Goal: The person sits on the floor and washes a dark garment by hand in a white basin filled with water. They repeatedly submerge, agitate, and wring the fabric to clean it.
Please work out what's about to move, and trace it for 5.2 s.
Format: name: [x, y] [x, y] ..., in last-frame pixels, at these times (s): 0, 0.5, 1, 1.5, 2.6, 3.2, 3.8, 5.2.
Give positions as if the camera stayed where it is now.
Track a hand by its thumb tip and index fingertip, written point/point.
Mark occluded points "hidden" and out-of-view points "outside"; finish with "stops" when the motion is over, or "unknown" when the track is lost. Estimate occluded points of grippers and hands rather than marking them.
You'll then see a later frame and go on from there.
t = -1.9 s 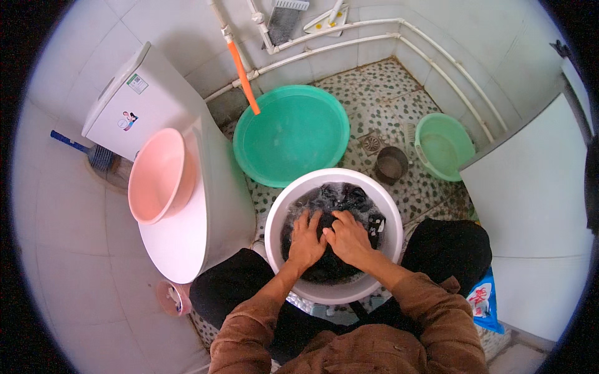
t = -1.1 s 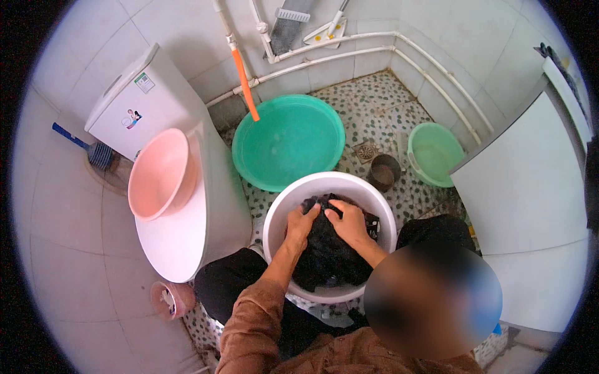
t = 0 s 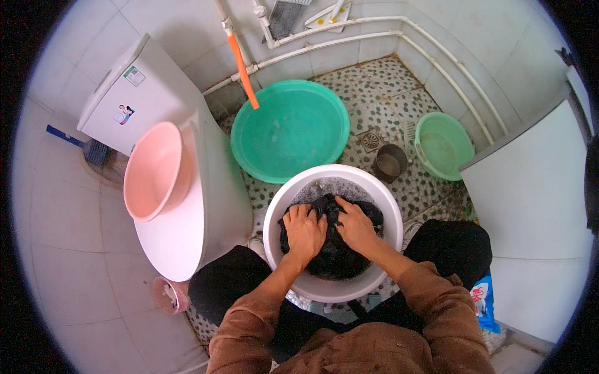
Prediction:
left hand: [323, 218]/[315, 213] [313, 220]/[311, 207] [326, 264]/[314, 241] [324, 239]/[312, 226] [297, 207]/[297, 198] [334, 270]/[338, 252] [317, 231]/[322, 216] [316, 218]/[295, 204]
right hand: [336, 226]/[339, 218] [346, 203]/[348, 189] [338, 256]/[346, 227] [331, 226]/[348, 220] [346, 224]/[358, 207] [338, 237]/[341, 208] [332, 205]/[333, 195] [324, 205]/[333, 200]

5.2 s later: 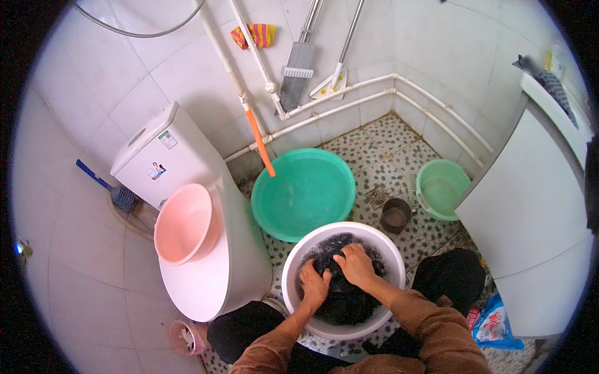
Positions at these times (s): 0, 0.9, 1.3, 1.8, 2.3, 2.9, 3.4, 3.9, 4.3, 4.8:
left hand: [330, 270]/[310, 259] [326, 283]/[307, 270] [346, 301]/[327, 284] [321, 269]/[307, 267] [317, 268]/[326, 271] [329, 282]/[315, 274] [344, 302]/[326, 295] [329, 266]/[325, 262] [348, 280]/[340, 266] [345, 314]/[334, 304]
right hand: [335, 258]/[344, 253] [354, 275]/[360, 258] [353, 289]/[351, 275] [344, 264]/[347, 260] [365, 260]/[375, 255] [368, 261]/[365, 254] [335, 291]/[338, 269] [335, 280]/[338, 265] [363, 263]/[366, 247] [336, 293]/[341, 277]

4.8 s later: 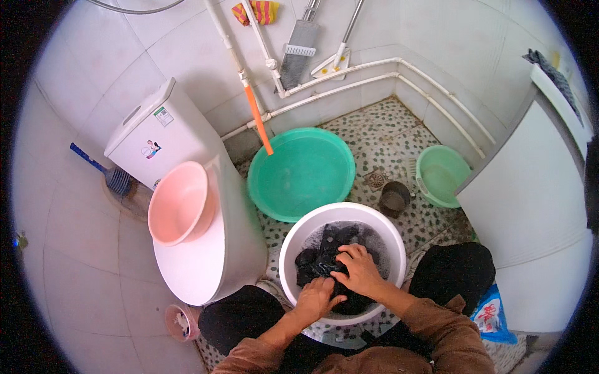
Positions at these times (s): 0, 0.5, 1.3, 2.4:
left hand: [343, 297]/[331, 286] [320, 257]/[307, 249] [317, 242]/[316, 241] [329, 250]/[316, 240]
right hand: [334, 275]/[339, 259] [333, 243]/[337, 237] [347, 227]/[356, 225] [334, 240]/[346, 226]

